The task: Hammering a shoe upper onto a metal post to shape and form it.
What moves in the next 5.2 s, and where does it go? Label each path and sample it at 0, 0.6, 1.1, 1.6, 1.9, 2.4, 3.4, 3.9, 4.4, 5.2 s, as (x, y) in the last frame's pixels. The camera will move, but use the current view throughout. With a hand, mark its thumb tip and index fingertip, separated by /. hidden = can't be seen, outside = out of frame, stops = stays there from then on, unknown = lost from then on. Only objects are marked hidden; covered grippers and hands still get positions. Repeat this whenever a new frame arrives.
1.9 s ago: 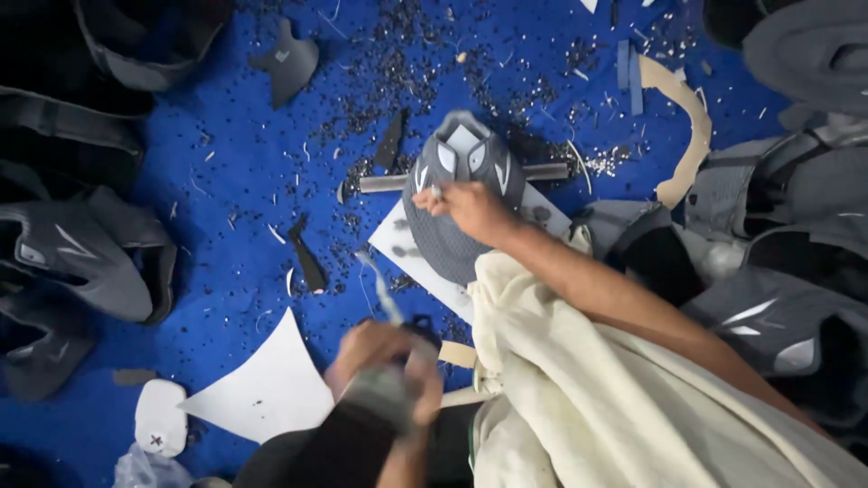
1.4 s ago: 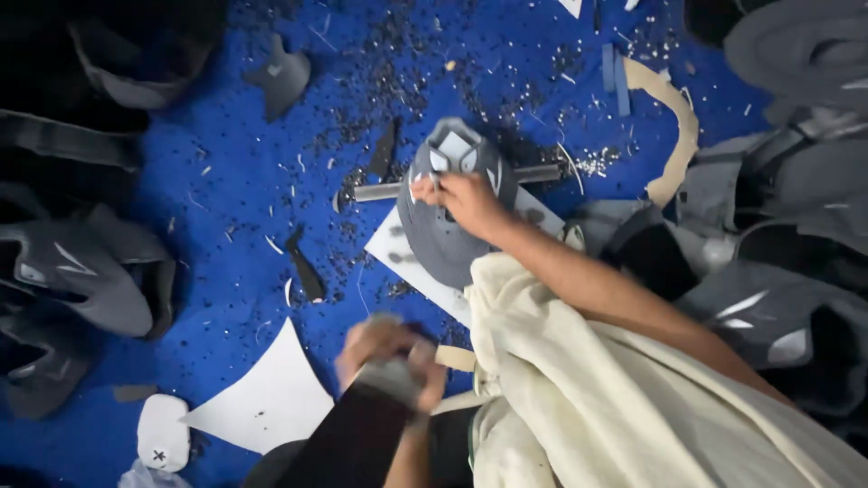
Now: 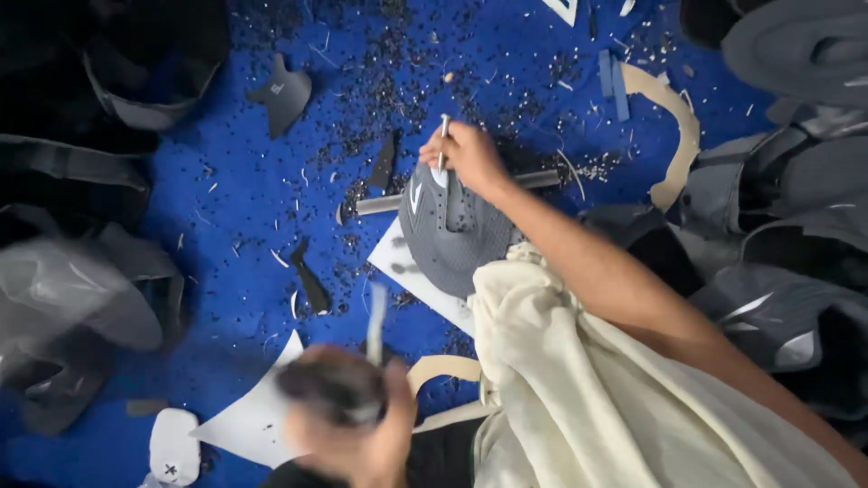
flat metal bar with taped handle: (309, 382) (417, 384) (439, 345) (439, 345) (439, 345) (439, 345) (439, 345) (427, 350) (371, 329) (372, 466)
small metal punch: (442, 142) (531, 127) (762, 94) (816, 89) (638, 190) (516, 164) (482, 189) (473, 196) (467, 213) (474, 179)
grey shoe upper with white marks: (453, 217) (453, 217) (372, 110) hidden hidden hidden hidden hidden hidden hidden
grey shoe upper with white marks: (806, 52) (806, 52) (806, 52) (837, 66) (613, 170) (483, 196) (460, 204) (462, 212) stops
left hand: (402, 355)/(357, 345) (418, 430)/(382, 404) (325, 150)/(322, 135) (377, 339)/(367, 330) (514, 276)/(452, 214) (433, 232)/(423, 202) (459, 299)/(472, 257) (457, 408)/(413, 357) (456, 436)/(377, 378) (451, 405)/(399, 398)
right hand: (436, 130)/(433, 142) (540, 104)/(524, 114) (733, 85)/(735, 70) (788, 91)/(818, 80) (616, 212)/(639, 181) (537, 167)/(473, 174) (521, 244)/(491, 212) (467, 200)/(460, 198) (471, 216)/(453, 208) (467, 194)/(461, 197)

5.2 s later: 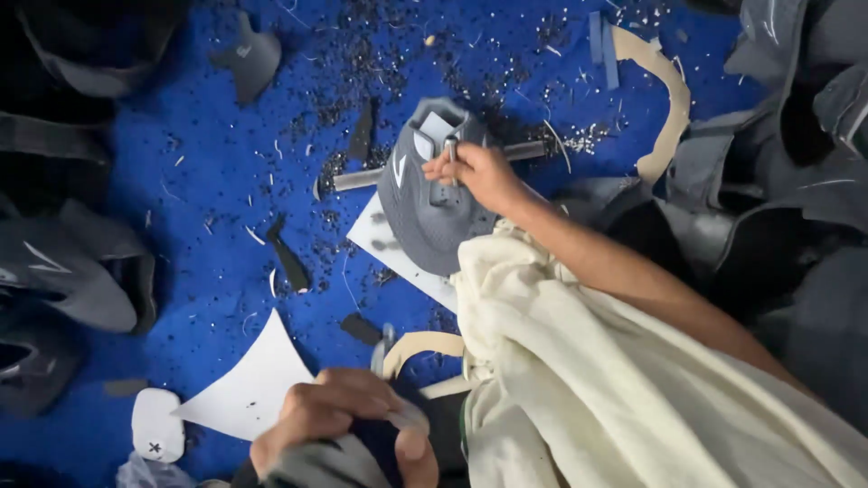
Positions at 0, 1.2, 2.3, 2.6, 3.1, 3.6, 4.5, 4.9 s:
flat metal bar with taped handle: (325, 468) (370, 355) (253, 337) (365, 331) (398, 271) (407, 244) (253, 439) (387, 321)
small metal punch: (452, 159) (450, 156) (418, 174) (411, 209) (416, 185) (420, 163) (428, 121) (499, 83)
left hand: (418, 397)/(363, 391) (443, 302)/(408, 291) (408, 396)/(359, 382) (417, 328)/(391, 320) (422, 310)/(398, 308) (427, 302)/(397, 294) (399, 350)/(360, 342) (427, 383)/(389, 366)
right hand: (445, 174)/(439, 177) (448, 162)/(441, 163) (411, 178)/(405, 179) (421, 202)/(405, 198) (421, 182)/(410, 180) (420, 175)/(412, 169) (418, 120)/(418, 126) (494, 86)/(481, 87)

